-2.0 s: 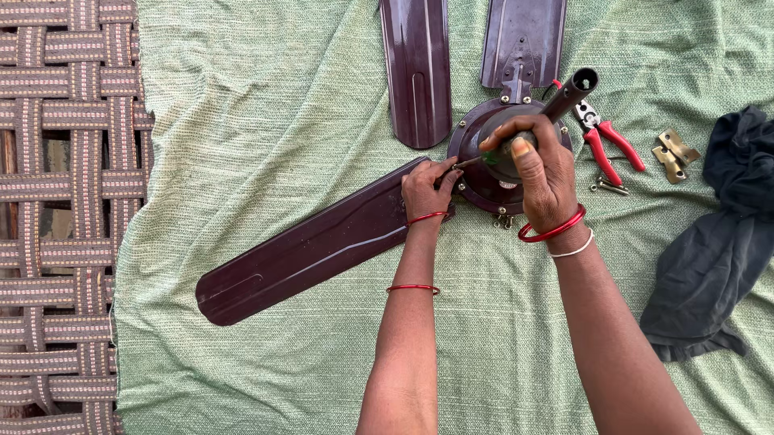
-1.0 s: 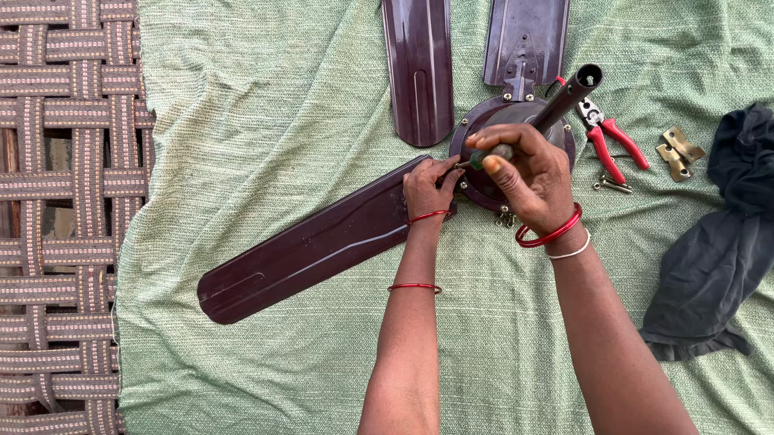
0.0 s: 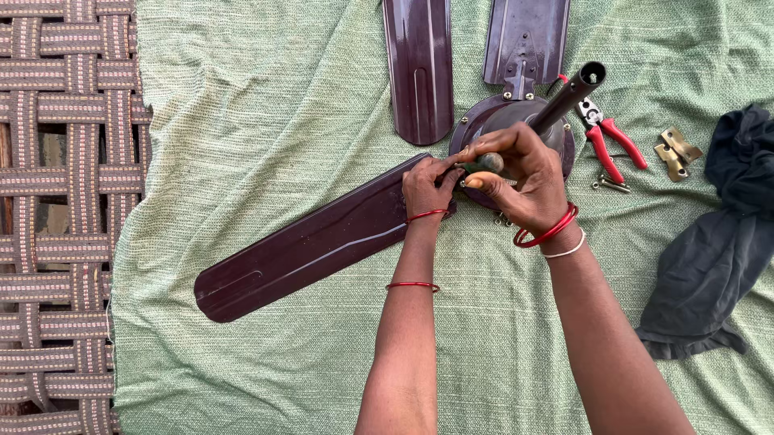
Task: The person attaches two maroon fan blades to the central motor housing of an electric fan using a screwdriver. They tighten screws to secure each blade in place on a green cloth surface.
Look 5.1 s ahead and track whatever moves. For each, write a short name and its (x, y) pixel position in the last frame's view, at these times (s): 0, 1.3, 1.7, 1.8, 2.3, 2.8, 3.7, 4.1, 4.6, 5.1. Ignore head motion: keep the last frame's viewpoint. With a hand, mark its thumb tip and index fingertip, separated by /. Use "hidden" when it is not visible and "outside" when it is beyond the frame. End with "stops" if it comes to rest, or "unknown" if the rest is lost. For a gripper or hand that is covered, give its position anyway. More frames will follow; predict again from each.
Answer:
green-handled screwdriver: (478, 164) (487, 153) (487, 160) (489, 159) (482, 157) (479, 162) (490, 151) (483, 147) (483, 150) (480, 144)
right hand: (472, 181)/(483, 154) (508, 148)/(488, 137) (481, 160)/(487, 147) (482, 161)/(492, 152) (494, 153)/(472, 152) (469, 172)/(479, 155) (491, 145)/(493, 134) (485, 142)/(485, 130) (497, 144)/(485, 131) (486, 144)/(486, 113)

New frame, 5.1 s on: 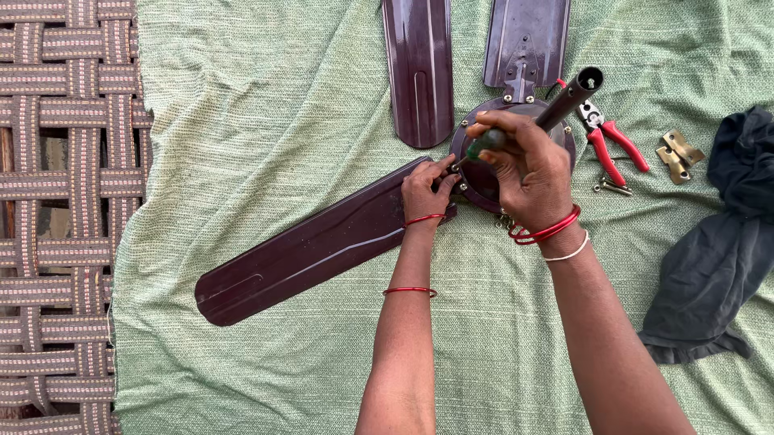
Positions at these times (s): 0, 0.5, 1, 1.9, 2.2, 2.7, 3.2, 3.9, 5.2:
green-handled screwdriver: (478, 147) (481, 149) (485, 149) (484, 162) (489, 160) (486, 155) (485, 151) (483, 149) (478, 151)
right hand: (483, 147)/(483, 117) (467, 152)/(483, 134) (471, 148)/(486, 130) (469, 175)/(480, 160) (476, 165)/(488, 153) (471, 156)/(487, 145) (465, 151)/(481, 140) (460, 152)/(476, 142) (488, 145)/(471, 134)

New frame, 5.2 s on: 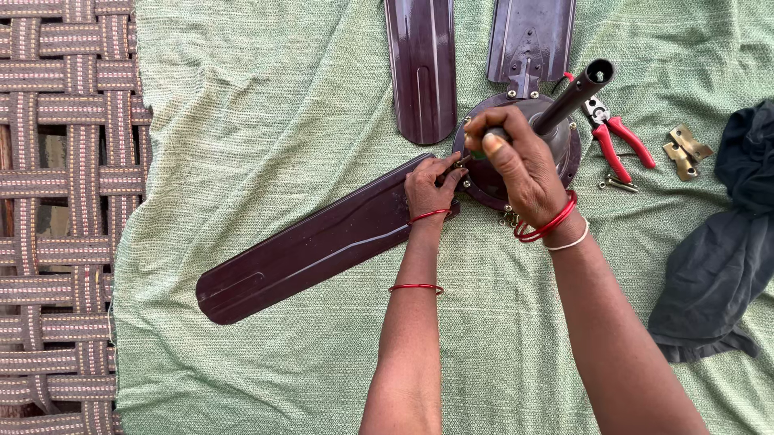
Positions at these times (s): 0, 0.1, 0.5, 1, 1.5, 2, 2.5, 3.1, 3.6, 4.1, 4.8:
right hand: (491, 142)/(474, 131) (477, 154)/(472, 134) (478, 141)/(488, 134) (477, 155)/(492, 132) (485, 150)/(473, 135) (504, 146)/(483, 137) (479, 160)/(485, 140) (471, 167)/(465, 150) (503, 143)/(485, 125) (487, 142)/(493, 137) (465, 154)/(488, 131)

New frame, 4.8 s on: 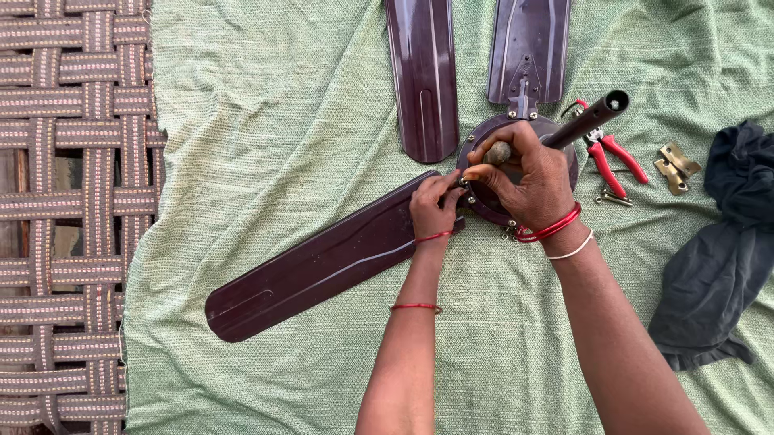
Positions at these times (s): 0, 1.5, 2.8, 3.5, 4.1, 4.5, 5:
green-handled screwdriver: (487, 161) (489, 187) (508, 266) stops
right hand: (468, 169)/(489, 147) (478, 185)/(475, 172) (472, 195)/(469, 182) (467, 191)/(466, 178) (462, 192)/(468, 184) (461, 190)/(468, 183) (463, 196)/(464, 177)

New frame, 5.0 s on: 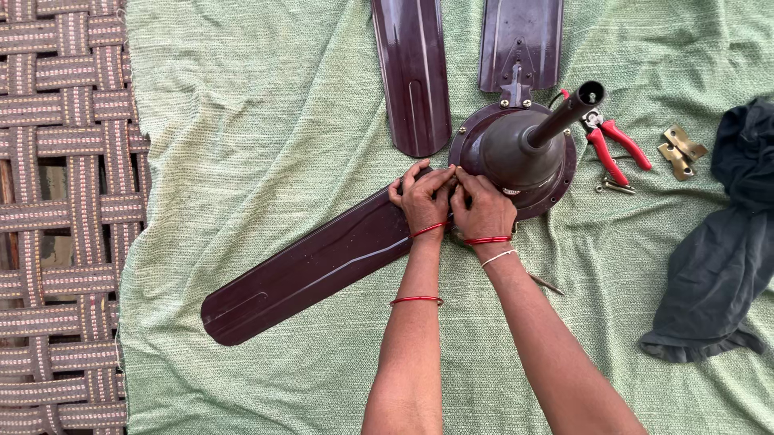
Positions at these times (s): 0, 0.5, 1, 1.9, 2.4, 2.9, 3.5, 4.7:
green-handled screwdriver: (503, 259) (507, 261) (528, 207) (493, 172) (503, 169) (480, 208) hidden hidden
right hand: (458, 189)/(458, 169) (460, 249)/(470, 233) (542, 218)/(565, 198) (498, 180)/(513, 154) (518, 171)/(534, 150) (469, 216)/(474, 199) (464, 177)/(461, 167) (466, 181)/(471, 173)

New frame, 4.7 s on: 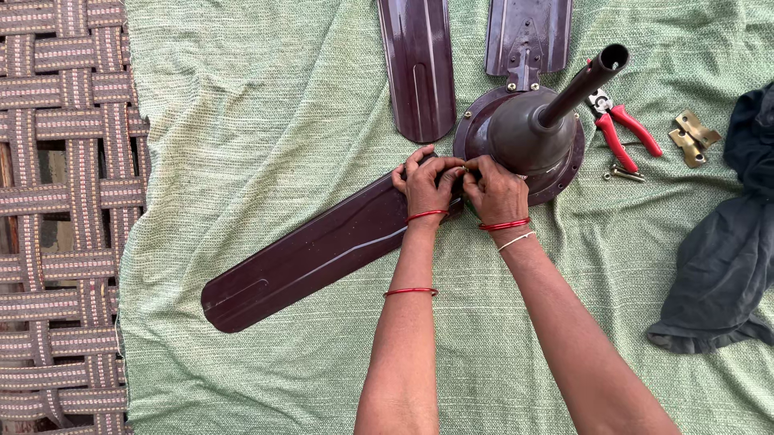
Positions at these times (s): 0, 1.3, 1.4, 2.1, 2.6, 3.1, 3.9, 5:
left hand: (463, 169)/(463, 166) (444, 167)/(458, 158) (445, 167)/(459, 158) (444, 169)/(459, 158) (441, 172)/(459, 159) (443, 170)/(459, 157) stops
right hand: (467, 174)/(472, 166) (461, 166)/(462, 162) (461, 166)/(462, 162) (459, 167)/(463, 161) (455, 163)/(468, 163) (461, 168)/(462, 163) stops

